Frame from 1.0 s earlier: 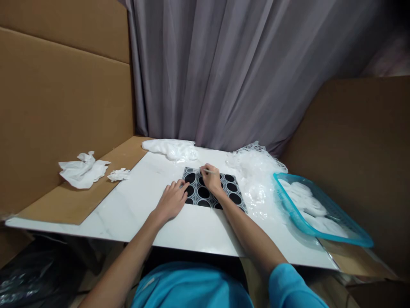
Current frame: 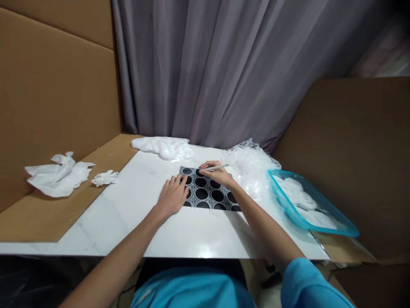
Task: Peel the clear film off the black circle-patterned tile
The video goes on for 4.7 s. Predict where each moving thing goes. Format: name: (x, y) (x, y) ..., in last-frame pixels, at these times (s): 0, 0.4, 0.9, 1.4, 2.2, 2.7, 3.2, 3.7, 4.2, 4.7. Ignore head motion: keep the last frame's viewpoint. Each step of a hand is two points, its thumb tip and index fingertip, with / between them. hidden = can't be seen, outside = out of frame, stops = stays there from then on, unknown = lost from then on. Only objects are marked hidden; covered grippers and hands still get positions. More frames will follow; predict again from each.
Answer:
slim silver craft knife: (215, 168) (201, 172) (201, 174) (199, 176) (200, 176) (200, 170) (203, 168) (201, 172) (196, 176) (202, 157)
right hand: (200, 170)/(202, 170) (189, 175)/(191, 176) (189, 175)/(192, 177) (188, 175)/(189, 177) (190, 175)/(190, 177) (190, 170)/(189, 172) (190, 172)/(191, 174) (190, 175)/(190, 176) (191, 175)/(189, 175) (197, 159)/(195, 161)

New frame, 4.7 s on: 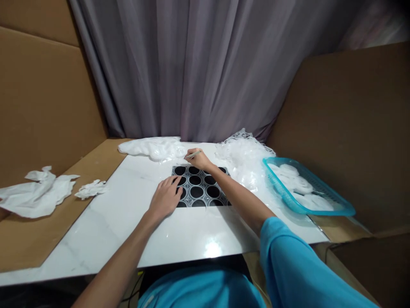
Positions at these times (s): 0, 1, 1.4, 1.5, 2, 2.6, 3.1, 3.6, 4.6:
slim silver craft knife: (193, 154) (194, 164) (196, 165) (196, 166) (216, 150) (196, 154) (194, 156) (208, 140) (190, 155)
left hand: (181, 186)/(183, 176) (182, 185)/(183, 176) (181, 185)/(183, 176) (180, 185)/(183, 176) (180, 185)/(183, 176) (177, 170)/(181, 166) (180, 165)/(181, 165) (178, 167)/(181, 163) (179, 170)/(182, 164)
right hand: (188, 158)/(187, 159) (183, 173)/(184, 173) (185, 172)/(186, 173) (185, 173)/(187, 174) (200, 146)/(201, 149) (185, 159)/(188, 161) (185, 162)/(189, 164) (197, 139)/(201, 143) (180, 160)/(182, 160)

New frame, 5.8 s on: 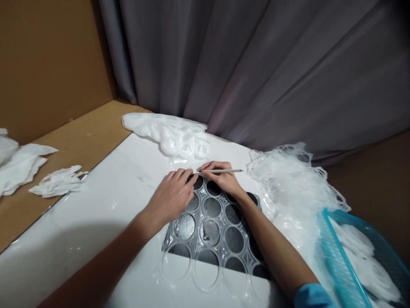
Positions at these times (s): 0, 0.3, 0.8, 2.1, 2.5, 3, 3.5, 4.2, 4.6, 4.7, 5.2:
slim silver craft knife: (221, 171) (220, 172) (220, 173) (220, 176) (216, 188) (212, 194) (221, 174) (222, 171) (221, 175) (221, 177) (225, 168)
right hand: (203, 171)/(204, 173) (202, 173)/(203, 175) (202, 173)/(203, 176) (202, 174)/(203, 177) (201, 176)/(196, 179) (199, 178)/(194, 180) (205, 168)/(202, 170) (203, 172)/(205, 174) (203, 174)/(205, 177) (203, 174)/(204, 178) (223, 164)/(220, 162)

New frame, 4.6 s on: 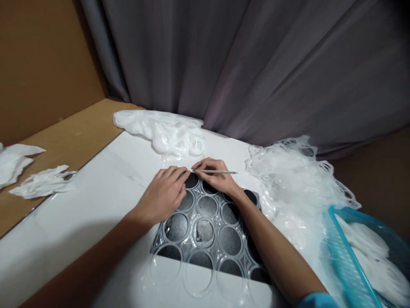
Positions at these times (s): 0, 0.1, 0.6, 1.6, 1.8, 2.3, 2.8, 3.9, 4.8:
slim silver craft knife: (215, 172) (215, 174) (221, 165) (260, 205) (204, 172) (190, 167) (213, 140) (202, 197) (182, 188)
left hand: (185, 184)/(194, 174) (185, 184)/(194, 174) (185, 184)/(194, 173) (167, 187)/(170, 169) (168, 186)/(170, 166) (166, 184)/(171, 168) (166, 185)/(172, 169) (156, 215)/(162, 190) (156, 205)/(164, 187)
right hand: (196, 171)/(199, 175) (196, 172)/(197, 176) (219, 161)/(216, 159) (225, 204)/(230, 208) (178, 175)/(184, 174) (168, 167)/(173, 168) (202, 136)/(200, 139) (176, 196)/(178, 198) (164, 186)/(162, 189)

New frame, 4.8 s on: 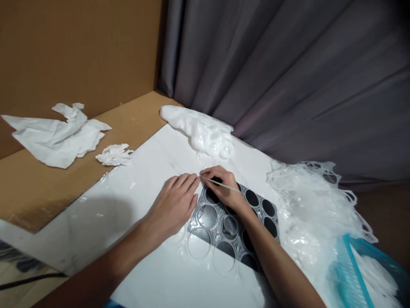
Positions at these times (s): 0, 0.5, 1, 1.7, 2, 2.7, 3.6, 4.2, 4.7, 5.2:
slim silver craft knife: (220, 184) (309, 183) outside outside outside (215, 201) (203, 216) (210, 212) (244, 189) (232, 203)
round clear film piece: (201, 177) (285, 142) (300, 258) hidden hidden hidden hidden hidden hidden hidden
left hand: (198, 193)/(203, 179) (198, 198)/(203, 181) (203, 232)/(213, 215) (187, 256)/(198, 232) (181, 250)/(190, 228) (186, 227)/(194, 205) (185, 226)/(193, 208) (185, 227)/(195, 207) (185, 229)/(194, 208) (177, 235)/(183, 212)
right hand: (203, 179)/(202, 181) (291, 156)/(288, 153) (331, 284)/(329, 290) outside/(306, 307) (246, 288)/(240, 278) (193, 201)/(195, 199) (190, 207)/(187, 205) (192, 206)/(192, 207) (238, 181)/(231, 177) unknown

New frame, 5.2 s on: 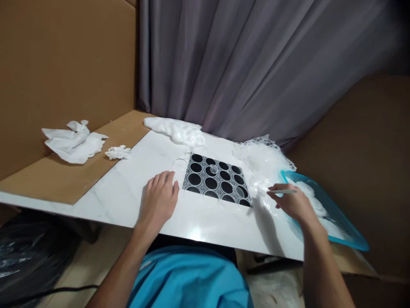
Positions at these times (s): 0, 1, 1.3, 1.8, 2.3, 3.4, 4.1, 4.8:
slim silver craft knife: (206, 158) (195, 178) (190, 187) (272, 187) (221, 195) (209, 175) (284, 204) (244, 174)
left hand: (176, 182)/(177, 172) (175, 195)/(180, 183) (174, 194)/(180, 184) (172, 199)/(178, 186) (168, 213)/(178, 197) (166, 217)/(176, 200) (189, 185)/(195, 180) (219, 168)/(222, 169)

